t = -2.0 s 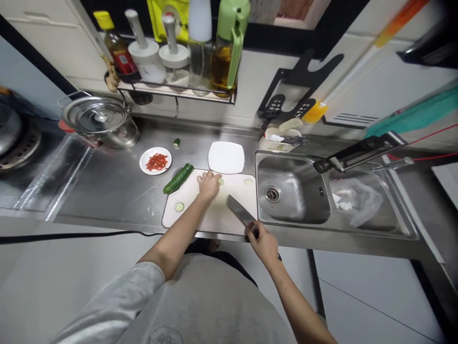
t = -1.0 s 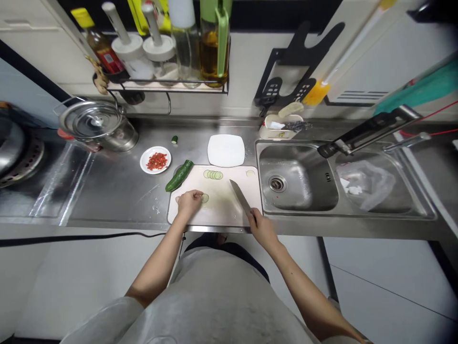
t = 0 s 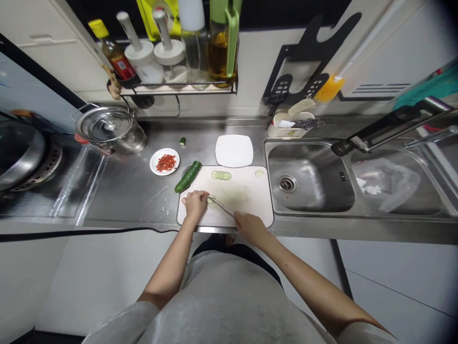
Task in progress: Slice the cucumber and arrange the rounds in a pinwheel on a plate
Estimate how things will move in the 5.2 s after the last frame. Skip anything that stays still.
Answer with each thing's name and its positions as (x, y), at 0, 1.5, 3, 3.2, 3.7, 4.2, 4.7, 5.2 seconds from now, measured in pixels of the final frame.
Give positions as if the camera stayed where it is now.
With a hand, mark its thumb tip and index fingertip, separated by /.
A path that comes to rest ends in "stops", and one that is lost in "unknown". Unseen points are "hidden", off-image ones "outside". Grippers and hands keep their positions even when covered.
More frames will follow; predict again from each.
kitchen knife: (224, 208) (224, 208) (233, 215) (232, 214) (234, 215) (252, 210) (255, 211) (251, 208)
cucumber slice: (211, 199) (211, 198) (193, 204) stops
cucumber slice: (228, 176) (228, 176) (228, 176) (228, 176) (228, 176) (227, 176) (229, 178) (219, 194)
left hand: (205, 196)/(208, 195) (205, 196)/(209, 196) (189, 206)/(188, 202) (186, 205)/(186, 200) (199, 199)/(199, 198) (225, 178)/(225, 172) (226, 176)/(230, 174) (215, 192)/(217, 191)
right hand: (237, 219)/(237, 220) (239, 219)/(235, 217) (248, 227)/(245, 226) (248, 226)/(245, 227) (248, 227)/(246, 228) (264, 226)/(263, 226) (265, 225)/(263, 225) (261, 222)/(260, 222)

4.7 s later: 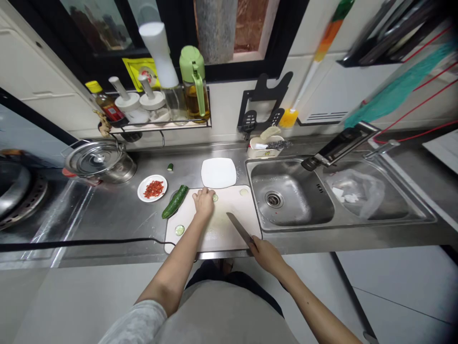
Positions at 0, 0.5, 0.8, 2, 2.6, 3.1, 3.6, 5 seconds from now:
kitchen knife: (240, 229) (237, 227) (220, 228) (209, 233) (209, 233) (210, 231) (211, 231) (221, 236)
cucumber slice: (215, 198) (205, 215) (198, 223) (197, 223) (198, 223) (198, 224) (198, 223) (194, 234)
left hand: (211, 197)/(215, 195) (201, 214)/(203, 212) (192, 222)/(196, 221) (190, 221)/(194, 220) (190, 221)/(196, 220) (190, 221)/(196, 220) (190, 221)/(196, 220) (190, 235)/(192, 238)
right hand: (252, 243)/(250, 243) (247, 240)/(247, 241) (232, 240)/(233, 240) (220, 240)/(222, 241) (223, 240)/(222, 240) (224, 238)/(222, 237) (228, 238)/(224, 239) (236, 246)/(236, 248)

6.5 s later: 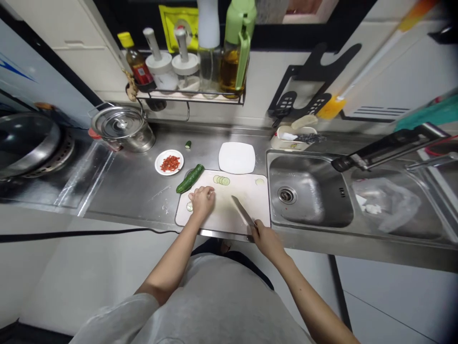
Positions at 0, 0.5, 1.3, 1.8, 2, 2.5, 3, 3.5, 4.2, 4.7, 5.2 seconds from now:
kitchen knife: (244, 212) (252, 212) (251, 212) (246, 209) (243, 208) (242, 210) (230, 215) (225, 216) stops
cucumber slice: (226, 182) (227, 181) (226, 183) (215, 202) (213, 204) stops
left hand: (213, 192)/(213, 190) (226, 183)/(225, 178) (221, 184)/(224, 181) (209, 201)/(212, 199) (207, 204)/(211, 201) (206, 204)/(210, 203) (209, 209)/(209, 201) (210, 210)/(210, 203) (208, 206)/(208, 202) stops
right hand: (253, 227)/(254, 225) (258, 227)/(259, 225) (258, 226)/(259, 225) (254, 224)/(255, 222) (253, 223)/(253, 221) (251, 224)/(252, 223) (242, 226)/(243, 226) (235, 225)/(237, 226) (236, 224)/(236, 224) (235, 225)/(234, 225) (232, 230)/(232, 228)

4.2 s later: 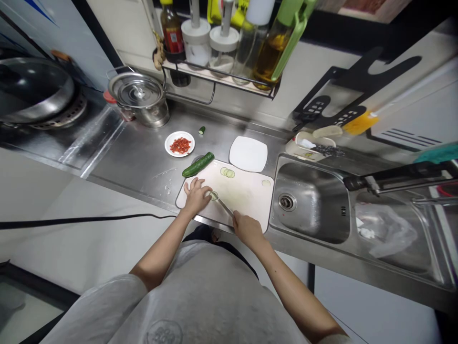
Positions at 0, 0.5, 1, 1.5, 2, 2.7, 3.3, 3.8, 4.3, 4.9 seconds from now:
kitchen knife: (225, 207) (224, 207) (224, 208) (222, 209) (225, 211) (231, 219) (234, 215) (236, 213) (237, 212) (246, 215)
cucumber slice: (214, 196) (213, 196) (214, 196) (214, 195) (214, 196) (215, 196) (204, 196) (194, 191) stops
left hand: (210, 195)/(212, 192) (210, 195)/(212, 192) (210, 195)/(213, 192) (210, 195)/(212, 192) (210, 195)/(212, 193) (212, 194)/(212, 193) (202, 197)/(203, 198) (189, 189)/(191, 189) (191, 189)/(193, 185) (231, 176)/(233, 170)
right hand: (235, 219)/(235, 218) (235, 219)/(233, 219) (230, 224)/(231, 222) (227, 231)/(229, 223) (231, 232)/(231, 227) (243, 236)/(241, 235) (244, 231)/(243, 232) (245, 228)/(244, 229) (246, 228)/(245, 229) (255, 231)/(254, 232)

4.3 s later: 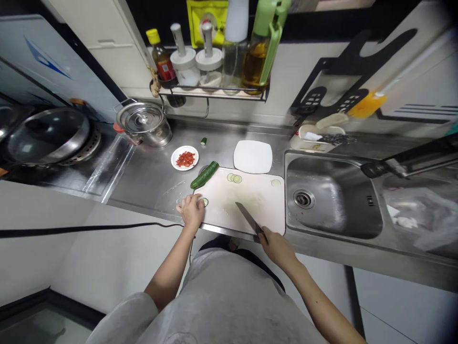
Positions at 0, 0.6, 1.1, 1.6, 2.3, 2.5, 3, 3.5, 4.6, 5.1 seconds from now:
kitchen knife: (250, 218) (260, 219) (264, 220) (261, 219) (258, 219) (257, 219) (252, 218) (240, 213) stops
cucumber slice: (238, 179) (239, 180) (239, 180) (233, 195) (228, 202) stops
left hand: (201, 200)/(202, 196) (238, 182)/(239, 176) (238, 182)/(241, 180) (229, 195)/(232, 192) (222, 199)/(227, 197) (221, 199)/(226, 197) (224, 202)/(224, 198) stops
right hand: (262, 233)/(261, 234) (272, 235)/(271, 236) (275, 236)/(273, 236) (271, 234)/(270, 234) (270, 235)/(268, 235) (269, 235)/(268, 235) (264, 232)/(264, 233) (253, 224)/(252, 224) (253, 224)/(251, 222) (254, 223)/(250, 220)

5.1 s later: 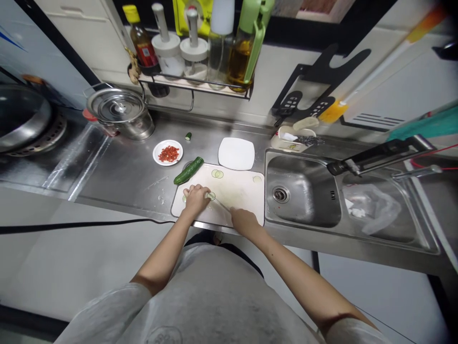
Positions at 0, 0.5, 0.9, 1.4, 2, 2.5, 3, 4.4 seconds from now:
kitchen knife: (222, 204) (225, 207) (227, 210) (233, 214) (233, 213) (233, 213) (233, 212) (245, 205)
cucumber slice: (211, 195) (211, 195) (211, 195) (214, 196) (194, 199) (189, 197) hidden (186, 199)
cucumber slice: (219, 174) (219, 174) (219, 174) (219, 174) (219, 174) (219, 174) (219, 174) (222, 188)
left hand: (210, 198)/(210, 193) (210, 198)/(210, 193) (209, 197)/(209, 193) (210, 195)/(212, 194) (195, 198)/(194, 198) (182, 196)/(186, 195) (187, 193)/(189, 191) (218, 188)/(221, 185)
right hand: (236, 216)/(232, 214) (241, 221)/(236, 218) (245, 225)/(240, 223) (247, 227)/(243, 228) (246, 224)/(241, 225) (245, 223)/(241, 224) (244, 223)/(242, 225) (252, 220)/(251, 217)

